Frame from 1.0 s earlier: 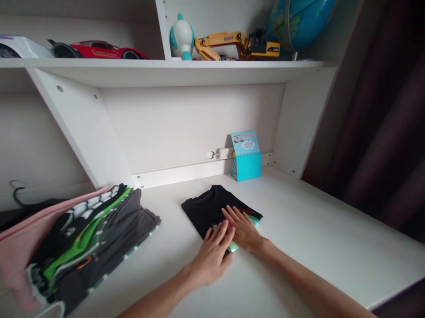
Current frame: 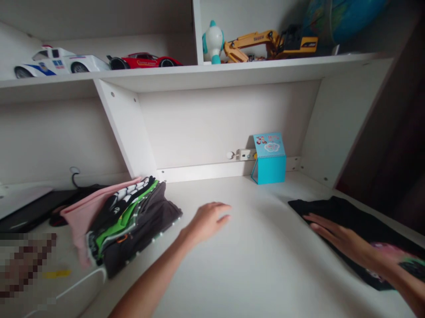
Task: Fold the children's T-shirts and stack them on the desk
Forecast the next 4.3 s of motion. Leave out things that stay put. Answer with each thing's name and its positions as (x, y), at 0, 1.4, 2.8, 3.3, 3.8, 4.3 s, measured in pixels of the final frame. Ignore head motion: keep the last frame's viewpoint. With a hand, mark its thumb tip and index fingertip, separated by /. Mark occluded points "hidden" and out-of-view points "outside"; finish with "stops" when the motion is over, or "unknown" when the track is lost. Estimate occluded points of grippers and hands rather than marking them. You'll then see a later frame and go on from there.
dark grey CHINA print T-shirt: (145, 230) (192, 183) (257, 242) (275, 218) (249, 207) (240, 236)
left hand: (227, 218)/(231, 212) (179, 144)/(183, 146) (240, 197)/(239, 193) (194, 194)/(191, 195) (182, 149)/(180, 152) (188, 285)/(197, 276)
right hand: (304, 229)/(297, 220) (271, 234)/(264, 226) (254, 165)/(247, 163) (351, 156)/(345, 150) (288, 132)/(285, 132) (329, 260)/(316, 252)

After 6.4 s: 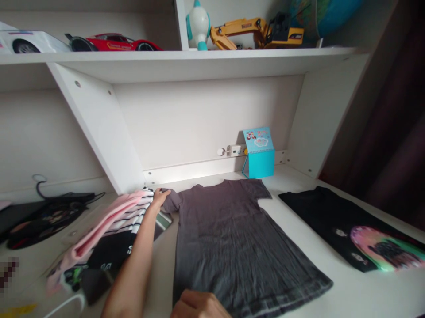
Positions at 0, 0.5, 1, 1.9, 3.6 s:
dark grey CHINA print T-shirt: (232, 243) (246, 242) (247, 243) (247, 246) hidden
left hand: (170, 191)/(168, 190) (198, 176)/(191, 172) (209, 188)/(203, 180) (215, 204)/(215, 196) unknown

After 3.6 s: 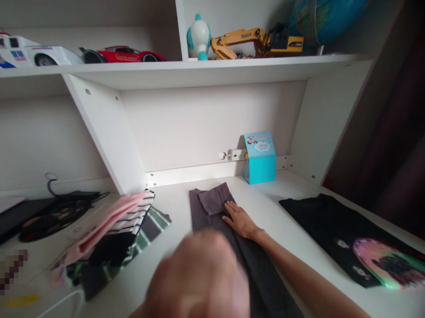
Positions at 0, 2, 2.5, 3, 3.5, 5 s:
dark grey CHINA print T-shirt: hidden (227, 251) (227, 251) (227, 251) (227, 251) (232, 270)

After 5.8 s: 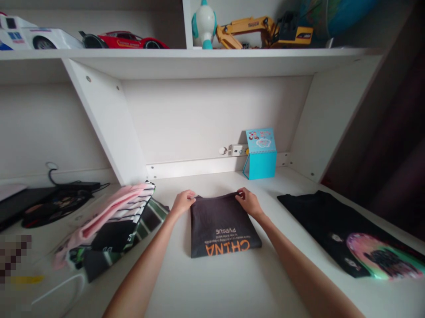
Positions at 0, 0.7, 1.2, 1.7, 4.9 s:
dark grey CHINA print T-shirt: (222, 225) (221, 217) (230, 215) (228, 219) (347, 225)
left hand: (195, 199)/(196, 195) (197, 193)/(199, 185) (197, 223)/(201, 219) (206, 220)/(210, 205) (166, 212)/(166, 213)
right hand: (238, 196)/(238, 192) (239, 191)/(241, 190) (280, 222)/(270, 221) (248, 238)/(243, 227) (295, 212)/(293, 206)

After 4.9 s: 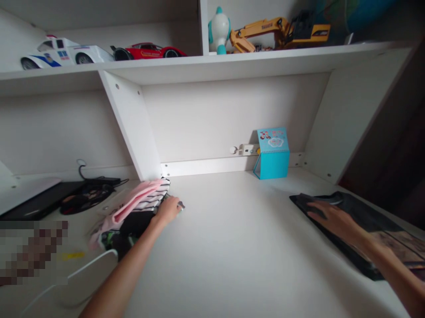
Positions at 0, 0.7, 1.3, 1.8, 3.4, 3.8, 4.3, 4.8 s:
green and grey striped T-shirt: (163, 208) (203, 212) (248, 217) (259, 231) (255, 232) (252, 229) (254, 235) (249, 238)
right hand: (309, 211)/(307, 205) (246, 200)/(240, 192) (250, 229)/(247, 221) (241, 216)/(241, 208) unknown

